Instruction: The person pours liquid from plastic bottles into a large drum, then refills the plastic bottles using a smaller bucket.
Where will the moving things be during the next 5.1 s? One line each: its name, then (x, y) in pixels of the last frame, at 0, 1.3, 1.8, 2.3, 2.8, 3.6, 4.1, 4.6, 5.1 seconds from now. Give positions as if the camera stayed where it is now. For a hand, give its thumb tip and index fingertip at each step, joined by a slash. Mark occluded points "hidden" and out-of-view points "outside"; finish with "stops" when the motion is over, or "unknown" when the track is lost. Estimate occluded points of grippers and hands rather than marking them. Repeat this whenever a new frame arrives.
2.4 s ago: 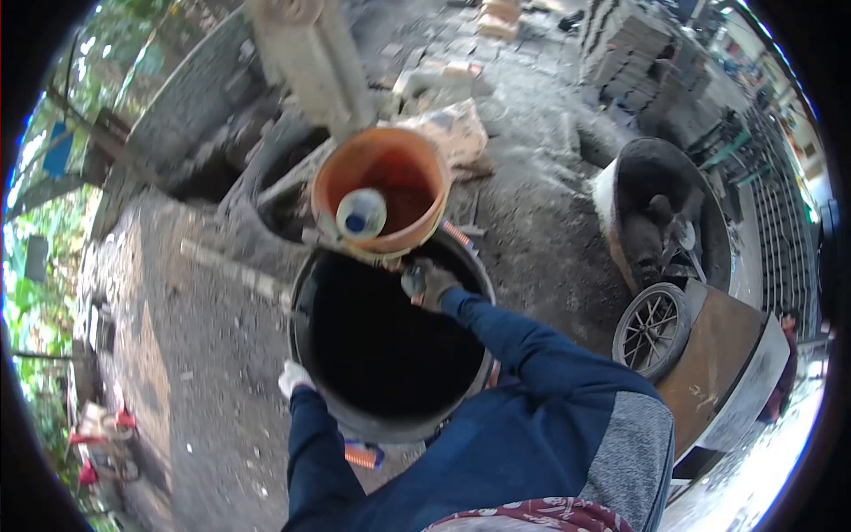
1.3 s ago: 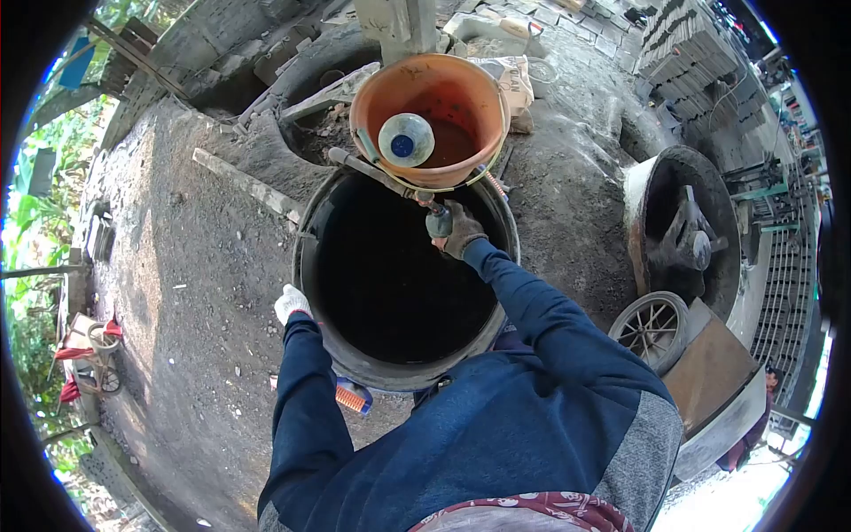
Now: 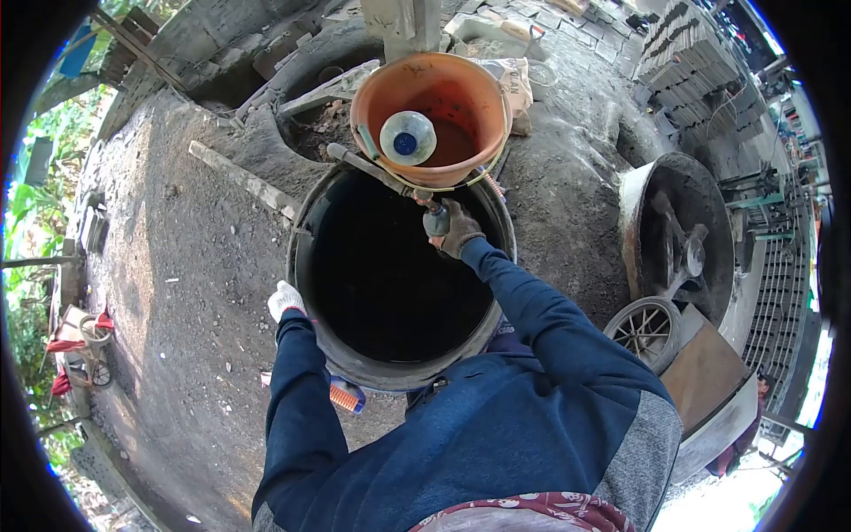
small clear plastic bottle: (437, 225) (438, 223) (437, 222) (437, 224) (437, 224) (444, 243) (501, 269) (550, 263) (560, 280)
left hand: (281, 281)/(287, 296) (278, 281)/(286, 296) (278, 281)/(287, 296) (279, 281)/(287, 296) (278, 281)/(286, 296) (278, 281)/(286, 295) (278, 277)/(280, 279) (367, 276)/(361, 249) (579, 272)/(581, 242)
right hand: (434, 241)/(446, 200) (434, 239)/(446, 198) (434, 238)/(446, 198) (435, 240)/(446, 199) (434, 241)/(446, 199) (439, 254)/(455, 217) (486, 286)/(524, 220) (533, 265)/(585, 221) (543, 283)/(610, 228)

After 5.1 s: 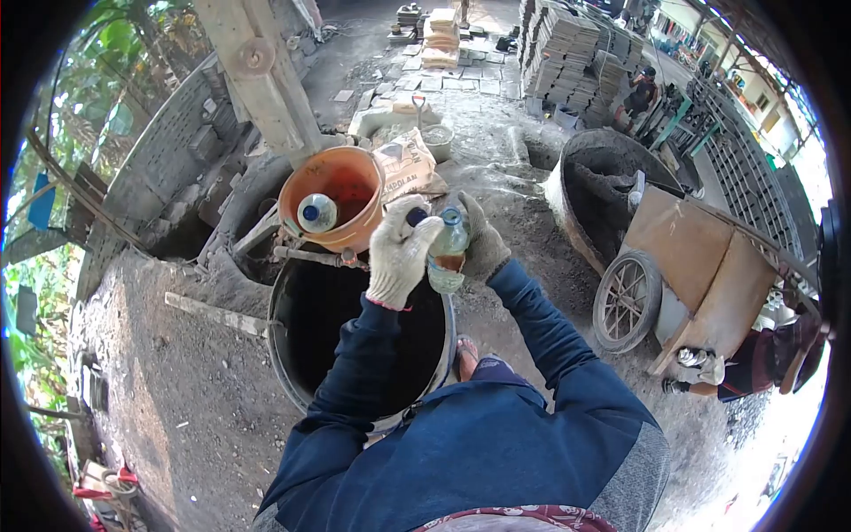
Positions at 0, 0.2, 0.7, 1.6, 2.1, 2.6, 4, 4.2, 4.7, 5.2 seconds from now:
small clear plastic bottle: (448, 250) (453, 251) (455, 249) (448, 247) (448, 239) (446, 234) (451, 228) stops
blue bottle cap: (416, 215) (446, 213) (451, 212) (444, 208) (446, 201) (440, 202) (448, 218) (454, 216) (458, 213) (454, 220)
left hand: (434, 225)/(424, 206) (464, 224)/(451, 203) (468, 219)/(452, 195) (465, 215)/(447, 197) (461, 216)/(455, 194) (458, 212)/(448, 197) (476, 237)/(438, 208) stops
right hand: (437, 260)/(462, 194) (439, 260)/(465, 193) (442, 261)/(469, 192) (435, 253)/(457, 187) (431, 250)/(464, 187) (464, 223)/(463, 173) (451, 238)/(440, 207) (456, 233)/(450, 207) (463, 230)/(463, 203) (459, 238)/(450, 214)

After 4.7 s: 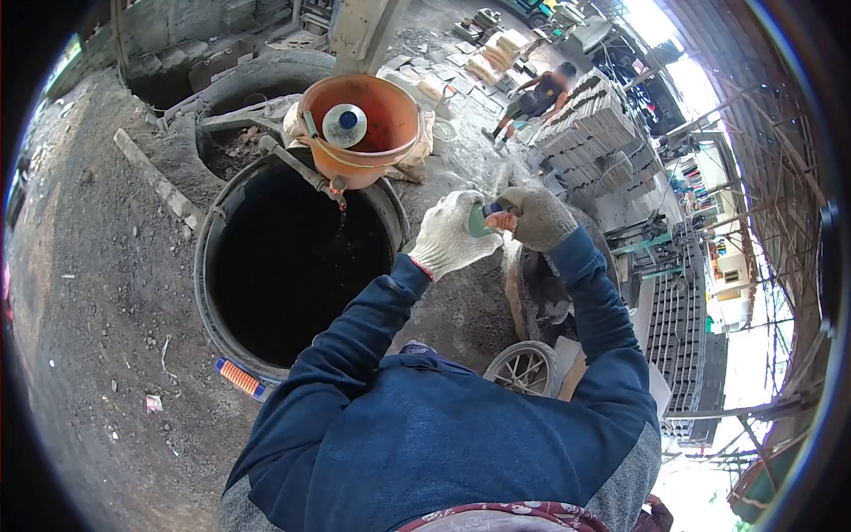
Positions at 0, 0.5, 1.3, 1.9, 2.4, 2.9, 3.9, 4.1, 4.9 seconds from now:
right hand: (490, 227)/(498, 204) (491, 232)/(490, 207) (490, 228)/(483, 200) (485, 230)/(480, 197) (491, 226)/(484, 198) (485, 218)/(497, 203) (476, 215)/(497, 215) (484, 226)/(499, 212) (488, 232)/(495, 212)

